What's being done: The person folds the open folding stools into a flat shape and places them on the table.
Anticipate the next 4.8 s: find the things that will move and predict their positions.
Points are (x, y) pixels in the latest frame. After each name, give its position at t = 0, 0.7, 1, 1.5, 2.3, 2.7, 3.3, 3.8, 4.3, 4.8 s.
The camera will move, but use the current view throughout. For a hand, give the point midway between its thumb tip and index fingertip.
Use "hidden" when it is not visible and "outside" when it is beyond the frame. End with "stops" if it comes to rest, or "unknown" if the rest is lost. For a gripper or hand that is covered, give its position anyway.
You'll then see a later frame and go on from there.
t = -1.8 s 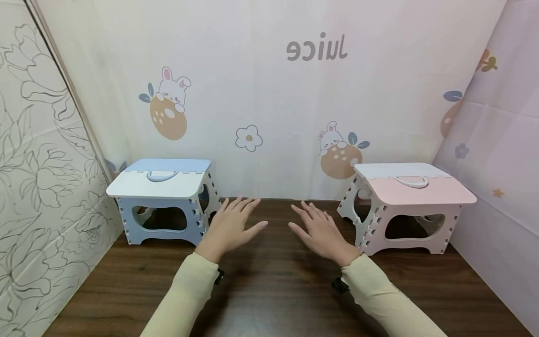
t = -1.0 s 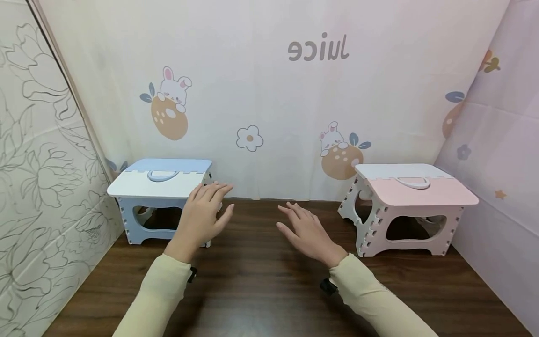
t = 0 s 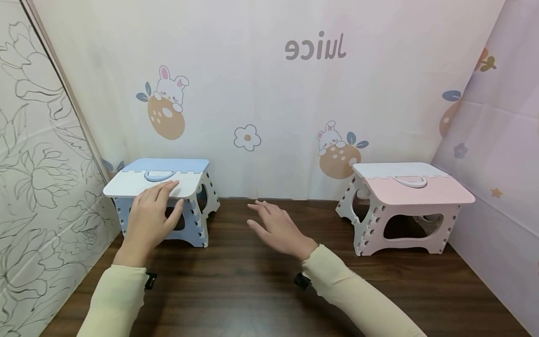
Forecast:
left hand: (185, 193) (150, 184) (135, 182) (124, 184) (114, 185) (119, 187) stops
right hand: (256, 215) (236, 211) (229, 208) (220, 207) (212, 200) (208, 197) (198, 193) stops

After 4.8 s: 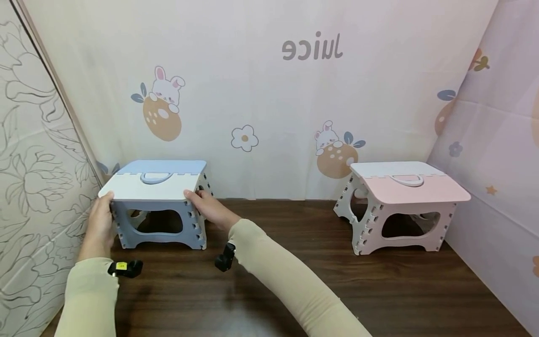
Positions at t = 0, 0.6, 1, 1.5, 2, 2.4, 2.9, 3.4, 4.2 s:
blue and white folding stool: (158, 202) (158, 202) (161, 202) (166, 203) (171, 203) (175, 203) (180, 203) (185, 203) (194, 203)
left hand: (117, 191) (116, 189) (118, 190) (123, 190) (128, 189) (132, 190) (137, 191) (143, 191) (154, 190)
right hand: (196, 192) (197, 191) (200, 191) (206, 191) (211, 192) (214, 191) (220, 191) (227, 191) (236, 190)

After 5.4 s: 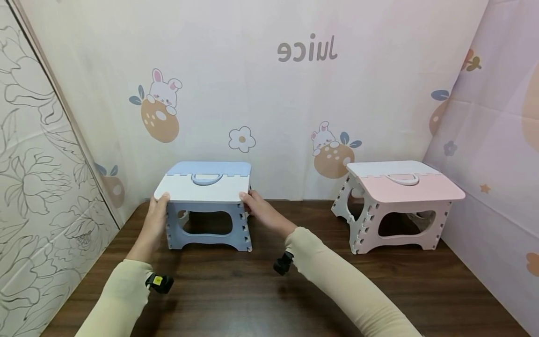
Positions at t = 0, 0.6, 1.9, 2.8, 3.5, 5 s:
blue and white folding stool: (206, 204) (212, 204) (227, 204) (241, 203) (248, 203) (253, 203)
left hand: (167, 189) (174, 189) (191, 189) (209, 192) (216, 191) (226, 193)
right hand: (249, 194) (254, 193) (270, 193) (285, 192) (293, 192) (300, 190)

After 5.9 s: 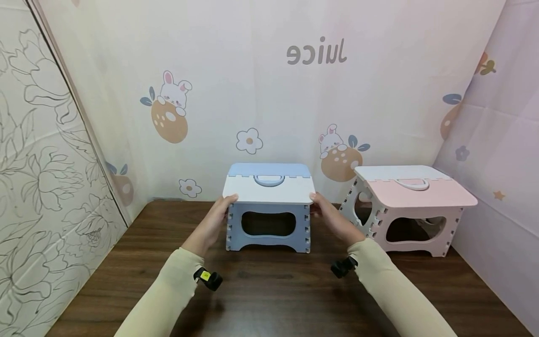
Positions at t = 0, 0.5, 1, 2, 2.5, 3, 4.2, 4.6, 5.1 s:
blue and white folding stool: (269, 206) (273, 206) (278, 207) stops
left hand: (241, 196) (246, 196) (252, 196) (251, 194) (253, 196) (254, 211) (256, 229) stops
right hand: (317, 193) (322, 196) (327, 195) (328, 195) (329, 196) (330, 203) (322, 229) stops

